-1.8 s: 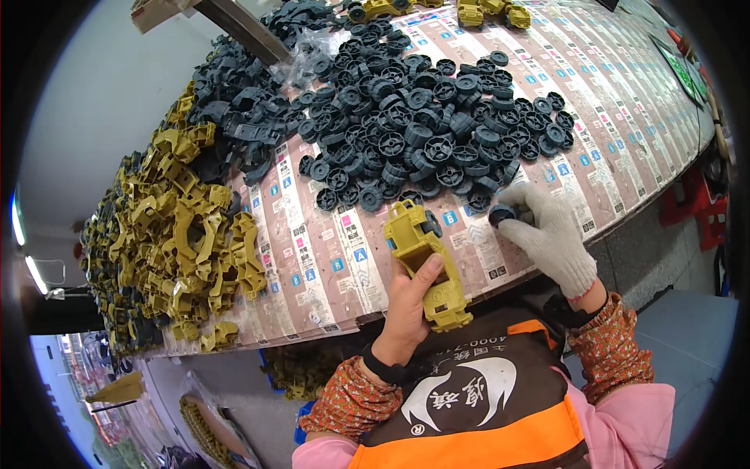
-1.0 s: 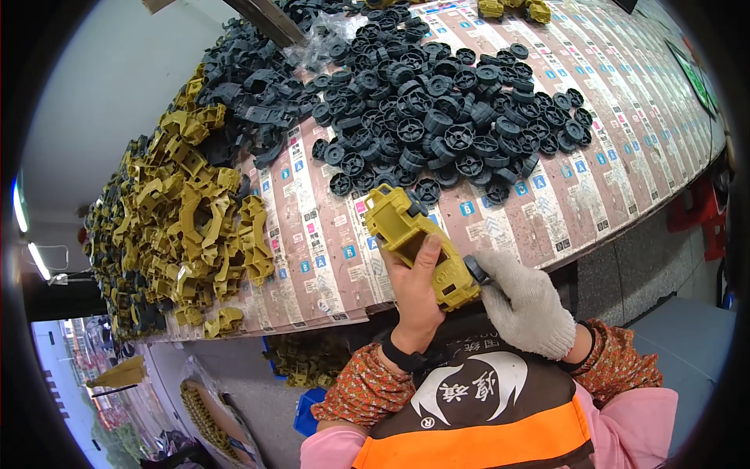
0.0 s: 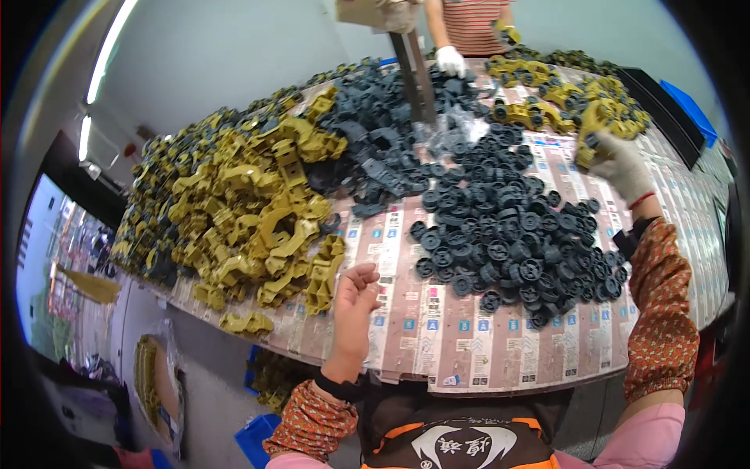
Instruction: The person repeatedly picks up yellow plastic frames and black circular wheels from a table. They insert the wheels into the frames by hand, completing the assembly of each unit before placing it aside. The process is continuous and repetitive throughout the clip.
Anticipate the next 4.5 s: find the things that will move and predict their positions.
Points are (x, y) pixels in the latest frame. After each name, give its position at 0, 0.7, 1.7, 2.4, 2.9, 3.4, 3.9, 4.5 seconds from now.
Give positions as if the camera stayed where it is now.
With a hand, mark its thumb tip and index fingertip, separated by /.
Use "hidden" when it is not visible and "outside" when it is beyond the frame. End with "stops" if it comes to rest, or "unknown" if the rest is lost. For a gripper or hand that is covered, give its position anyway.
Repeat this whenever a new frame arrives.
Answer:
yellow plastic toy car frame: (322, 274) (333, 253) (438, 329) (477, 356) (494, 360) (478, 344) hidden hidden
black plastic wheel: hidden hidden (588, 228) (512, 321) hidden hidden hidden hidden
left hand: (374, 285)/(371, 268) (337, 262)/(330, 251) (435, 312)/(449, 301) (490, 351)/(485, 327) (507, 368)/(497, 337) (491, 342)/(486, 321) (525, 313)/(520, 318) (552, 340)/(557, 314)
right hand: (592, 160)/(593, 152) (592, 258)/(586, 241) (588, 237)/(585, 216) (517, 334)/(516, 303) (524, 363)/(535, 320) (614, 293)/(611, 280) (582, 294)/(585, 288) (569, 327)/(571, 326)

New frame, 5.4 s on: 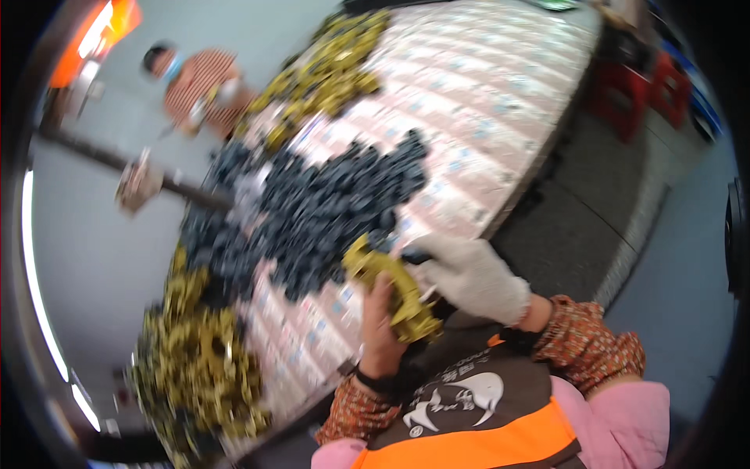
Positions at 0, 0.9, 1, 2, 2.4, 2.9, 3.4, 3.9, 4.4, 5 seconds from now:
yellow plastic toy car frame: (393, 290) (334, 329) (333, 331) (362, 316) (342, 327) (350, 332) (361, 326) (370, 325) (371, 319) (360, 327)
black plastic wheel: (416, 254) (369, 321) (368, 322) hidden hidden hidden hidden hidden hidden hidden
black plastic wheel: hidden hidden hidden hidden (385, 240) (422, 244) (392, 264) (370, 294) (362, 296) (354, 299)
left hand: (377, 285)/(393, 266) (325, 323)/(327, 311) (323, 324)/(325, 312) (322, 346)/(335, 312) (332, 322)/(339, 306) (340, 324)/(338, 313) (341, 314)/(354, 301) (367, 315)/(346, 299) (391, 315)/(343, 297) (351, 313)/(340, 303)
right hand: (423, 268)/(417, 257) (387, 328)/(370, 314) (388, 328)/(370, 315) (390, 307)/(389, 288) (382, 241)/(381, 233) (423, 239)/(424, 227) (400, 275)/(385, 257) (375, 292)/(368, 281) (389, 310)/(365, 284) (386, 252)/(393, 245)

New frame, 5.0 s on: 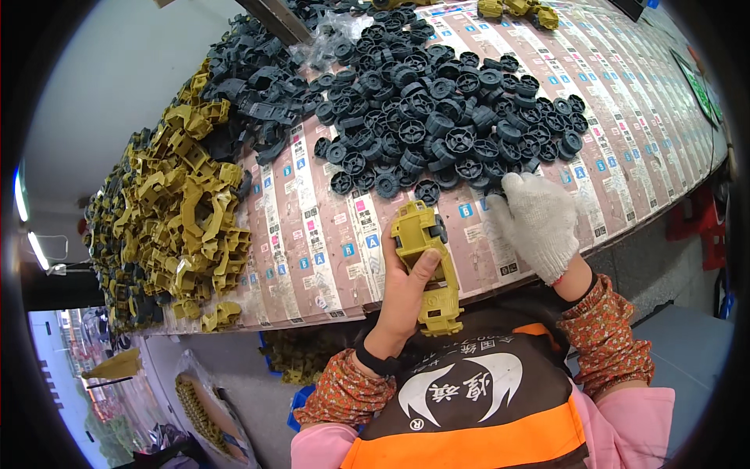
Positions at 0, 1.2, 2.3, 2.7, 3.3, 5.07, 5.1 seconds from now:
yellow plastic toy car frame: (428, 267) (404, 249) (398, 249) (395, 249) (381, 251) hidden hidden
black plastic wheel: (439, 229) (390, 203) (389, 205) (385, 205) (367, 213) hidden hidden
black plastic wheel: (497, 195) (449, 269) (448, 261) (448, 262) (437, 262) hidden hidden
left hand: (433, 248)/(411, 221) (372, 229)/(401, 221) (380, 230)/(379, 216) (375, 231)/(373, 216) (381, 247)/(323, 228) (190, 197)/(194, 184) (185, 203)/(197, 186)
right hand: (502, 197)/(513, 195) (461, 280)/(442, 251) (465, 277)/(445, 252) (462, 272)/(446, 255) (462, 287)/(444, 253) (522, 123)/(505, 106) (522, 125)/(507, 111)

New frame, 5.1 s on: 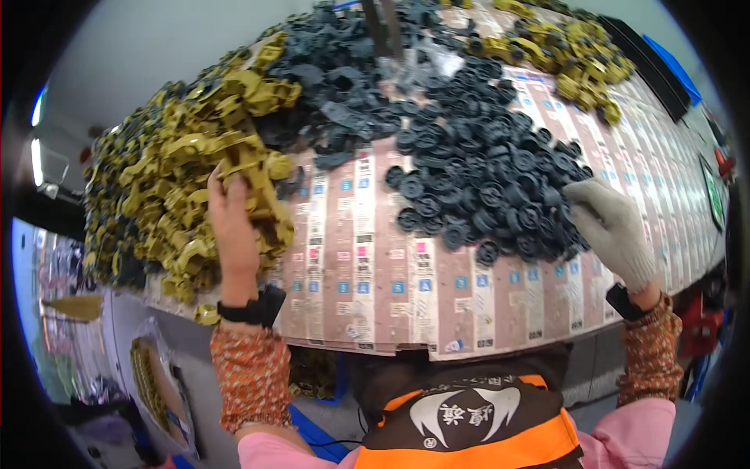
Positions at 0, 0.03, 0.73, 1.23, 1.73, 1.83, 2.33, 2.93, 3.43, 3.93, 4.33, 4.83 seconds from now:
yellow plastic toy car frame: (258, 193) (264, 200) (436, 300) (465, 317) (447, 295) (445, 303) (429, 333) (451, 346) (460, 340) (450, 345) (419, 311) (424, 306)
black plastic wheel: hidden hidden (529, 219) (500, 269) (507, 281) (502, 285) (460, 318) (481, 292) (485, 296) (474, 298) (413, 263) (418, 256)
black plastic wheel: hidden hidden (487, 253) (487, 253) (487, 253) (487, 253) (487, 253) (487, 253) (487, 253) (487, 253) (485, 262) (468, 316)
left hand: (236, 179)/(240, 164) (230, 183)/(244, 169) (420, 274)/(438, 262) (468, 303)/(460, 281) (453, 345)/(472, 323) (447, 345)/(460, 317) (422, 291)/(414, 267) (452, 316)/(443, 276) (471, 324)/(443, 275) (462, 325)/(438, 279) (402, 294)/(420, 282) (420, 293)/(421, 278)
right hand: (583, 217)/(575, 198) (583, 218)/(575, 202) (532, 224)/(536, 212) (508, 279)/(505, 260) (511, 291)/(511, 274) (506, 292)/(505, 277) (468, 325)/(465, 310) (484, 301)/(483, 280) (488, 312)/(487, 281) (489, 305)/(484, 288) (494, 260)/(492, 248) (476, 326)/(476, 302)

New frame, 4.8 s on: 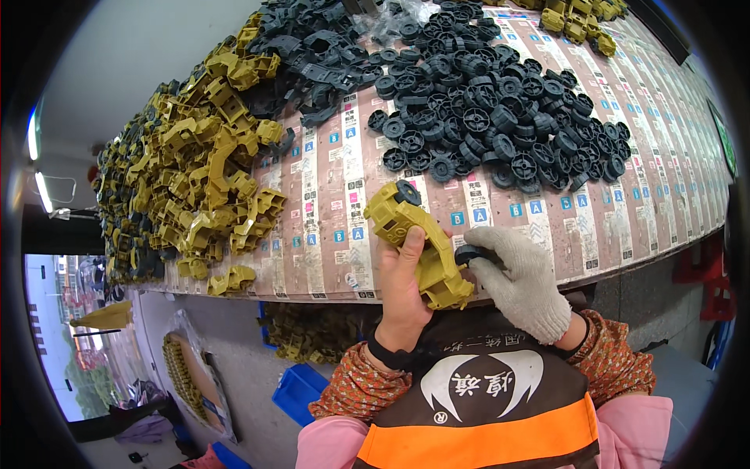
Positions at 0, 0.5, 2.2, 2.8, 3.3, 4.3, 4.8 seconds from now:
yellow plastic toy car frame: hidden hidden (492, 246) (544, 229) (533, 265) (512, 249) (483, 225)
black plastic wheel: hidden hidden hidden (605, 250) (580, 231) (531, 214) (488, 177)
left hand: (412, 230)/(415, 216) (427, 238)/(413, 218) (454, 247)/(473, 201) (541, 206)/(554, 207) (546, 255)/(533, 219) (524, 241)/(512, 215) (484, 211)/(485, 197)
right hand: (478, 265)/(475, 238) (481, 277)/(478, 257) (540, 223)/(551, 209) (602, 260)/(607, 240) (581, 243)/(583, 218) (586, 203)/(587, 190) (546, 259)/(546, 238)

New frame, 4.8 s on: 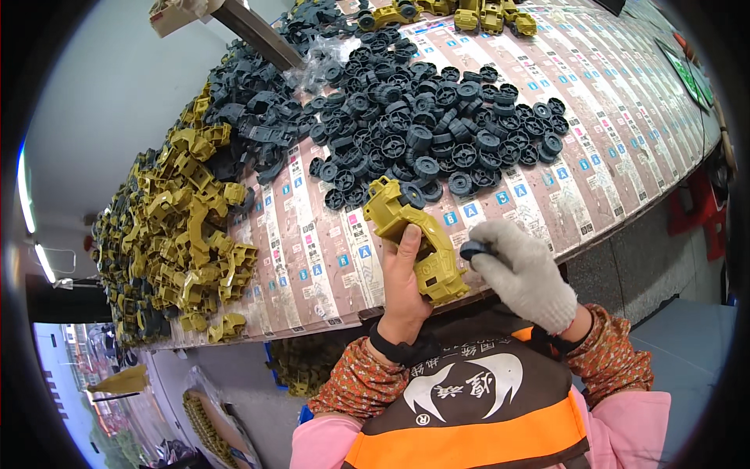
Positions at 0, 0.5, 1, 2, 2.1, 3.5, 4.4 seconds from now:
yellow plastic toy car frame: (416, 240) (415, 242) (436, 196) hidden hidden hidden hidden
yellow plastic toy car frame: hidden hidden hidden (193, 174) (192, 172) (319, 245) (331, 240)
black plastic wheel: (475, 250) (467, 268) hidden hidden hidden hidden hidden
left hand: (411, 228)/(415, 214) (424, 239)/(395, 214) (455, 229)/(406, 182) (231, 195)/(227, 187) (231, 190)/(227, 183) (320, 241)/(288, 224) (329, 234)/(322, 216)
right hand: (483, 257)/(479, 238) (480, 286)/(472, 258) (455, 255)/(471, 197) (500, 104)/(488, 86) (504, 118)/(491, 97) (512, 159)/(506, 148) (520, 217)/(510, 190)

